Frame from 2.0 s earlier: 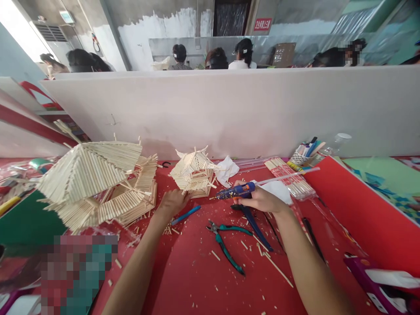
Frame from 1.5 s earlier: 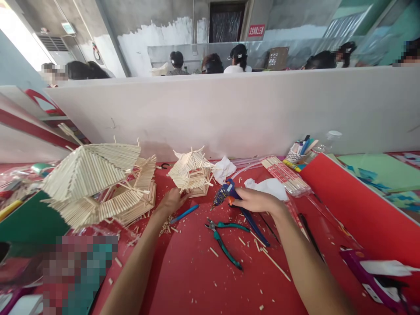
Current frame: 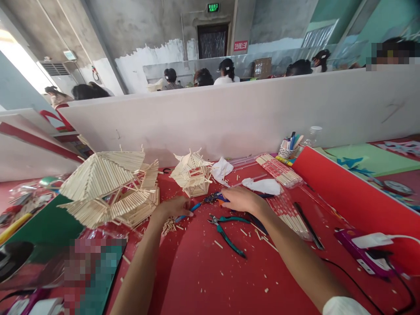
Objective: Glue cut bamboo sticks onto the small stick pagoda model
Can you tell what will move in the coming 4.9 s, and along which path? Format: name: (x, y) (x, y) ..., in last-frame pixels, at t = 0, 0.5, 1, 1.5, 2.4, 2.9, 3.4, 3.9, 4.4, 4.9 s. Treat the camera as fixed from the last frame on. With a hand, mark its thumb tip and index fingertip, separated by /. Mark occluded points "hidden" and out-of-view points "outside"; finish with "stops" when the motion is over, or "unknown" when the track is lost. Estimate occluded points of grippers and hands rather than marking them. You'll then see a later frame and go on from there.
slim blue craft knife: (188, 212) (186, 219) (190, 226) stops
left hand: (191, 215)/(187, 211) (186, 218)/(180, 220) (171, 216)/(177, 209) (178, 203)/(179, 201) (188, 177)/(185, 180) (184, 179)/(181, 181) (184, 179)/(180, 181) (183, 180)/(180, 180) (172, 177)/(173, 187) (186, 188)/(190, 181)
right hand: (225, 205)/(225, 200) (214, 224)/(212, 216) (214, 223)/(212, 214) (211, 212)/(214, 209) (216, 178)/(214, 176) (210, 183)/(205, 179) (209, 183)/(206, 180) (209, 184)/(203, 179) (211, 182)/(207, 181) (211, 182)/(206, 181)

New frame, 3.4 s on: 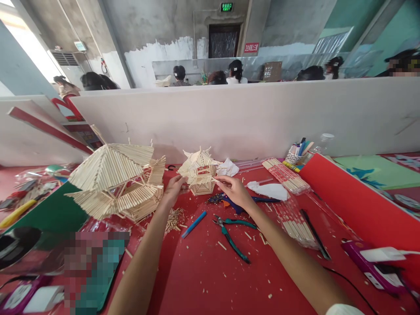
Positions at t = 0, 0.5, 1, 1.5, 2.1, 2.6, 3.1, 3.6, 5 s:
left hand: (191, 176)/(186, 179) (190, 177)/(186, 177) (179, 173)/(179, 184) (193, 186)/(197, 179) (191, 184)/(196, 177) (194, 184)/(196, 175) (190, 184)/(192, 176) (189, 181)/(193, 177) (180, 226)/(183, 219)

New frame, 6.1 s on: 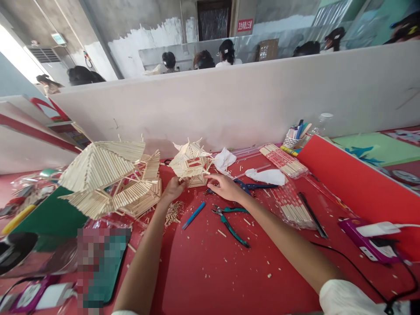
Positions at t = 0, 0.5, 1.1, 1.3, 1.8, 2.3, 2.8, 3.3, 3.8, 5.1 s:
right hand: (208, 185)/(203, 177) (207, 188)/(202, 180) (201, 191)/(192, 181) (194, 191)/(186, 178) (201, 187)/(199, 186) (201, 186)/(198, 188) (194, 188)/(192, 185) (220, 188)/(222, 192) (231, 169)/(226, 167) (217, 177)/(218, 179)

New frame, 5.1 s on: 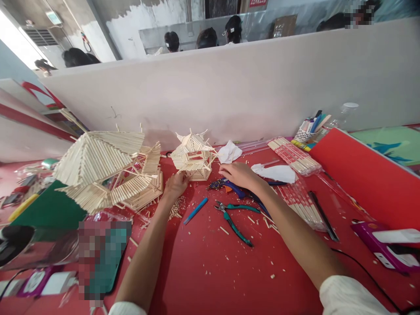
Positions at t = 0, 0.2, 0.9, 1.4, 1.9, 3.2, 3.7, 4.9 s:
right hand: (221, 172)/(222, 174) (221, 172)/(221, 174) (219, 170)/(213, 166) (217, 172)/(208, 164) (217, 173)/(208, 164) unknown

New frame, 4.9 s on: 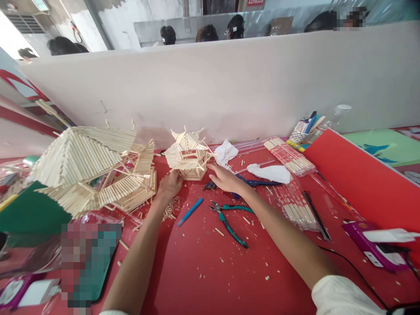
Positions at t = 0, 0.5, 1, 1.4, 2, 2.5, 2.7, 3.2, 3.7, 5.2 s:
left hand: (183, 176)/(181, 177) (182, 176)/(181, 177) (183, 176)/(181, 176) (183, 177)/(181, 177) (186, 179)/(182, 180) (187, 179)/(183, 179) (187, 179)/(183, 179) (187, 179)/(184, 179) (182, 182)/(183, 182) (200, 169)/(204, 169)
right hand: (210, 175)/(204, 165) (210, 175)/(204, 165) (210, 175)/(204, 163) (210, 176)/(203, 163) (210, 175)/(199, 168) (204, 176)/(204, 170) (199, 178)/(202, 177) (197, 211)/(196, 213) (212, 171)/(208, 174) (208, 165)/(207, 170)

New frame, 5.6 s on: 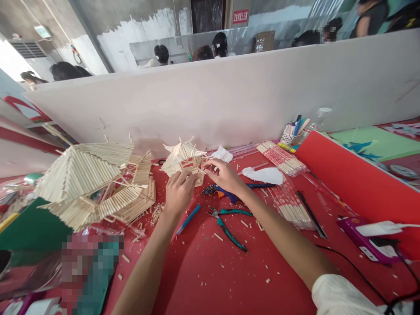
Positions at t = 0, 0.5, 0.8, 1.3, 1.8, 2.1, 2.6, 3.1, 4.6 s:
slim blue craft knife: (189, 219) (189, 219) (189, 219) (189, 219) (189, 219) (189, 219) (198, 209) hidden (186, 232)
left hand: (195, 178)/(197, 177) (196, 178)/(196, 178) (194, 179)/(197, 177) (193, 178)/(196, 174) (191, 178)/(194, 172) (190, 178)/(195, 173) (192, 202)/(193, 206) unknown
right hand: (206, 170)/(203, 169) (203, 174)/(197, 174) (204, 174)/(197, 174) (206, 174)/(197, 173) (216, 163)/(209, 165) (220, 168)/(218, 173) (226, 190)/(230, 191) (218, 213)/(221, 209) (227, 193)/(228, 192)

